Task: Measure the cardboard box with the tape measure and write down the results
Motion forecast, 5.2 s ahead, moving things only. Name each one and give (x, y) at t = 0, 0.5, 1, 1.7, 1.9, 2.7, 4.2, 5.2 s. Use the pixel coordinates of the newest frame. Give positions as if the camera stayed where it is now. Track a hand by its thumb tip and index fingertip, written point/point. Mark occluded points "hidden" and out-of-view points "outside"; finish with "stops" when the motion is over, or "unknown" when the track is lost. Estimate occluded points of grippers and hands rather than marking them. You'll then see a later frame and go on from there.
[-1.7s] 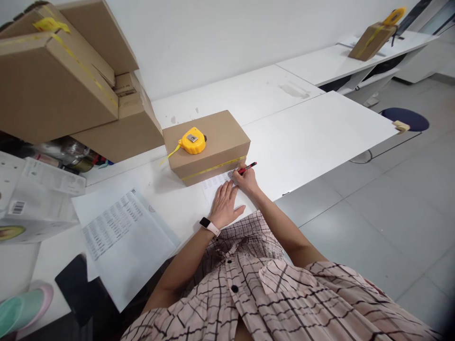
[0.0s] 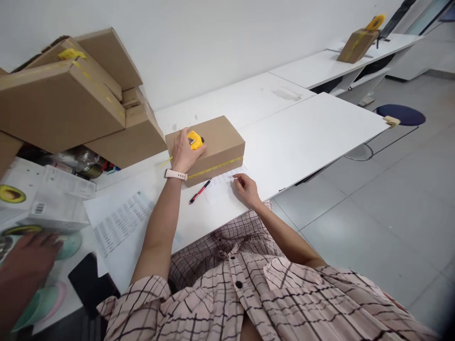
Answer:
yellow tape measure: (194, 141) (211, 159) (145, 160) (154, 156) (174, 178) (226, 183) (223, 192) (205, 205)
left hand: (206, 150)/(193, 131) (216, 163)/(209, 139) (143, 150)/(146, 150) (152, 149)/(156, 147) (180, 178)/(184, 164) (224, 166)/(227, 173) (230, 188)/(225, 182) (212, 207)/(202, 188)
right hand: (237, 180)/(234, 179) (221, 144)/(227, 151) (234, 122)/(239, 126) (228, 127)/(236, 132) (228, 110)/(233, 119) (200, 122)/(207, 129) (223, 112)/(212, 106) (219, 116)/(212, 109)

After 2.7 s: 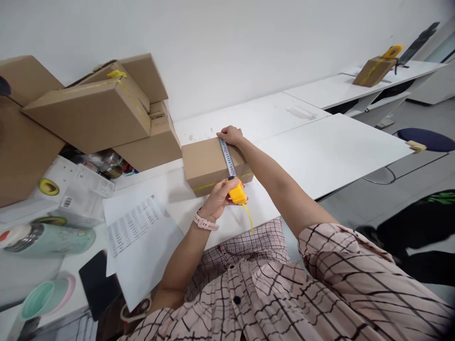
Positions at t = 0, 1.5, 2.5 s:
yellow tape measure: (237, 193) (237, 203) (218, 213)
cardboard box with yellow tape: (216, 163) (222, 155) (222, 156)
left hand: (241, 178)/(241, 185) (245, 200)/(239, 193) (226, 217)/(217, 197)
right hand: (217, 133)/(222, 140) (241, 127)/(231, 120) (238, 130)/(231, 123)

